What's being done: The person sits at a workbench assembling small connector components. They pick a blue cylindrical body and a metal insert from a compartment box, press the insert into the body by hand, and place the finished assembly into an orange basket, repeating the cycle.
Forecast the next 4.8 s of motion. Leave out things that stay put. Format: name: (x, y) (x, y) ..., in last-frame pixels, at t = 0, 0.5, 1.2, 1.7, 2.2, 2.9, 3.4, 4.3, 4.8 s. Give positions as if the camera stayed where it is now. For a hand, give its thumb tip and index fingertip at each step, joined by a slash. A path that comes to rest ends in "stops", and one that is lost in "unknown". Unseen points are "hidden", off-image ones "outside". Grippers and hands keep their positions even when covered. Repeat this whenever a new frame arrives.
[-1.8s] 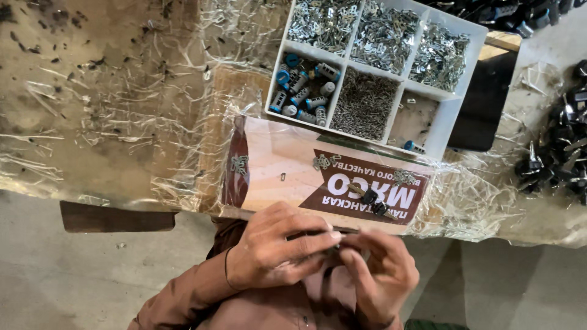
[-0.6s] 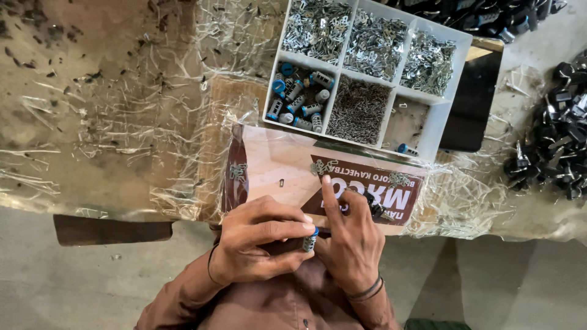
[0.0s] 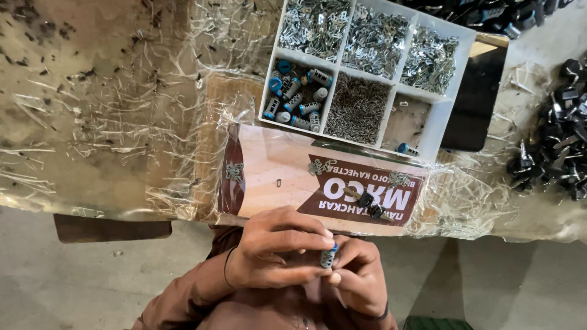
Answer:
grey lock cylinder with blue cap: (328, 256) (327, 250) (306, 239) (313, 239) (323, 246) (329, 252) (327, 256) (317, 246) (324, 248)
left hand: (324, 269)/(328, 242) (322, 263)/(325, 237) (302, 251)/(301, 226) (309, 251)/(312, 226) (318, 259)/(322, 233) (325, 266)/(328, 241) (320, 270)/(323, 245) (310, 258)/(312, 230) (320, 262)/(324, 235)
right hand: (333, 275)/(336, 266) (335, 256)/(348, 254) (313, 211)/(332, 191) (327, 238)/(329, 230) (341, 252)/(349, 247) (333, 258)/(338, 253) (339, 253)/(338, 238) (329, 258)/(329, 252) (338, 257)/(347, 254)

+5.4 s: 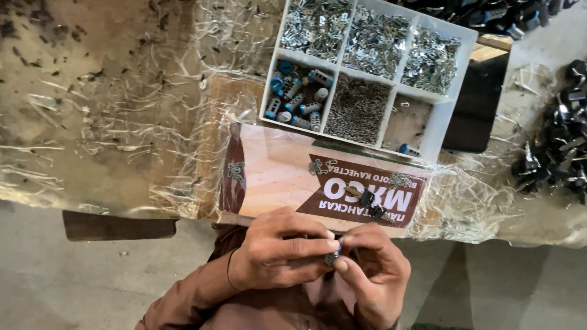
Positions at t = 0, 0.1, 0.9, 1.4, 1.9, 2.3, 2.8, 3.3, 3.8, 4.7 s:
grey lock cylinder with blue cap: (333, 255) (331, 256) (330, 249) (344, 252) (346, 253) (345, 251) (349, 254) (351, 260) (349, 259) (312, 217)
left hand: (327, 266)/(332, 246) (326, 268)/(330, 246) (325, 258)/(330, 234) (337, 264)/(346, 239) (339, 264)/(350, 240) (338, 264)/(348, 239) (342, 269)/(351, 240) (342, 273)/(352, 248) (342, 272)/(355, 246) (303, 224)/(311, 209)
right hand: (341, 260)/(348, 244) (356, 264)/(356, 255) (399, 218)/(408, 207) (394, 207)/(398, 200) (409, 210)/(425, 206) (415, 204)/(426, 200) (369, 260)/(376, 256) (357, 259)/(368, 259) (363, 257)/(369, 258) (362, 208)/(379, 198)

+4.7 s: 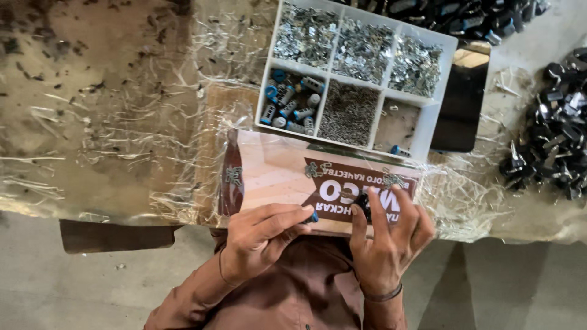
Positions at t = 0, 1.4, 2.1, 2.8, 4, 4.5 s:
grey lock cylinder with blue cap: (309, 218) (303, 230) (310, 232) (310, 233) (322, 220) (323, 230)
pair of black-headed keys: (363, 204) (333, 229) (336, 230) (331, 232) (360, 200) (361, 200)
left hand: (301, 225)/(308, 210) (307, 238)/(298, 219) (308, 240)/(303, 225) (308, 240)/(309, 228) (321, 229)/(324, 211) (316, 238)/(323, 211)
right hand: (357, 209)/(373, 199) (329, 233)/(332, 213) (331, 235)/(336, 217) (330, 236)/(336, 222) (358, 216)/(371, 207) (336, 238)/(335, 224)

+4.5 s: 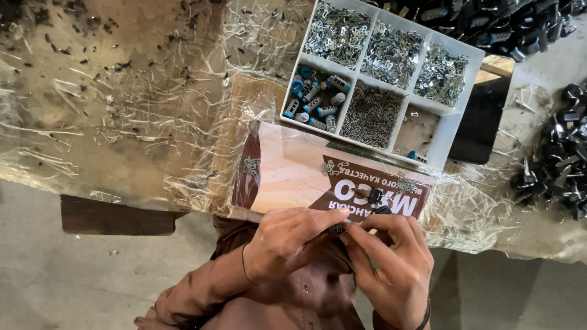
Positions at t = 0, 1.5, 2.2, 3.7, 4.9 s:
grey lock cylinder with blue cap: (337, 228) (336, 221) (334, 219) (343, 230) (347, 237)
left hand: (328, 236)/(340, 209) (326, 230)/(335, 210) (329, 226)/(336, 208) (327, 241)/(341, 227) (328, 242)/(344, 225)
right hand: (348, 238)/(350, 223) (347, 216)/(347, 203) (347, 240)/(341, 231) (346, 241)/(361, 244) (344, 251)/(353, 238)

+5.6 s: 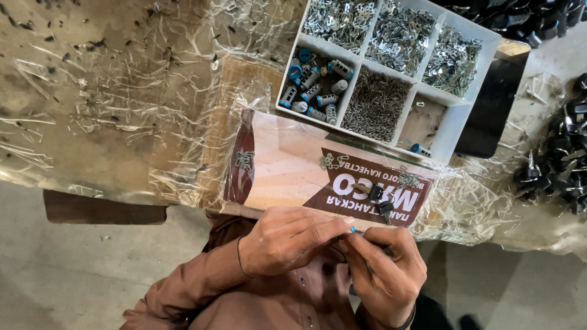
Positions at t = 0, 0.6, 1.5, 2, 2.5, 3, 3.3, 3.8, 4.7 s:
grey lock cylinder with blue cap: (349, 230) (347, 230) (341, 230) (313, 211) (346, 236) (344, 245) (339, 250) (330, 233) (314, 219)
left hand: (329, 237)/(346, 220) (326, 236)/(343, 218) (328, 234)/(341, 216) (309, 218)/(310, 197) (339, 242)/(345, 223) (331, 255)/(350, 228) (331, 259)/(350, 237) (326, 249)/(334, 220) (316, 236)/(318, 205)
right hand: (341, 242)/(352, 231) (342, 241)/(353, 230) (350, 241)/(361, 236) (332, 220)/(338, 212) (351, 241)/(355, 229) (352, 244)/(352, 233) (349, 246)/(352, 237) (351, 227)/(366, 212) (321, 262)/(330, 237)

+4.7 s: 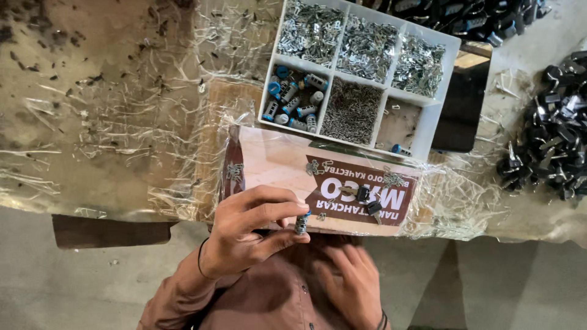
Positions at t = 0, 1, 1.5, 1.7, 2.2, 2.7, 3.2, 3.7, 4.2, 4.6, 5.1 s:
grey lock cylinder with blue cap: (302, 223) (303, 227) (312, 232) (309, 231) (311, 238) (313, 241) (318, 245) (319, 247) (321, 248) stops
left hand: (306, 239)/(303, 209) (306, 241)/(305, 212) (310, 249)/(313, 219) (304, 245)/(308, 216) (308, 251)/(308, 223) (311, 255)/(313, 226) (316, 259)/(318, 230) (317, 263)/(319, 233) (321, 263)/(321, 233) stops
right hand: (319, 266)/(326, 242) (307, 238)/(310, 232) (330, 225)/(338, 220) (327, 226)/(333, 219) (319, 241)/(330, 241) (328, 246)/(335, 244) (331, 249)/(340, 245) (328, 247)/(343, 245) (325, 247)/(336, 244) (341, 254)/(346, 253) (342, 253)/(345, 245)

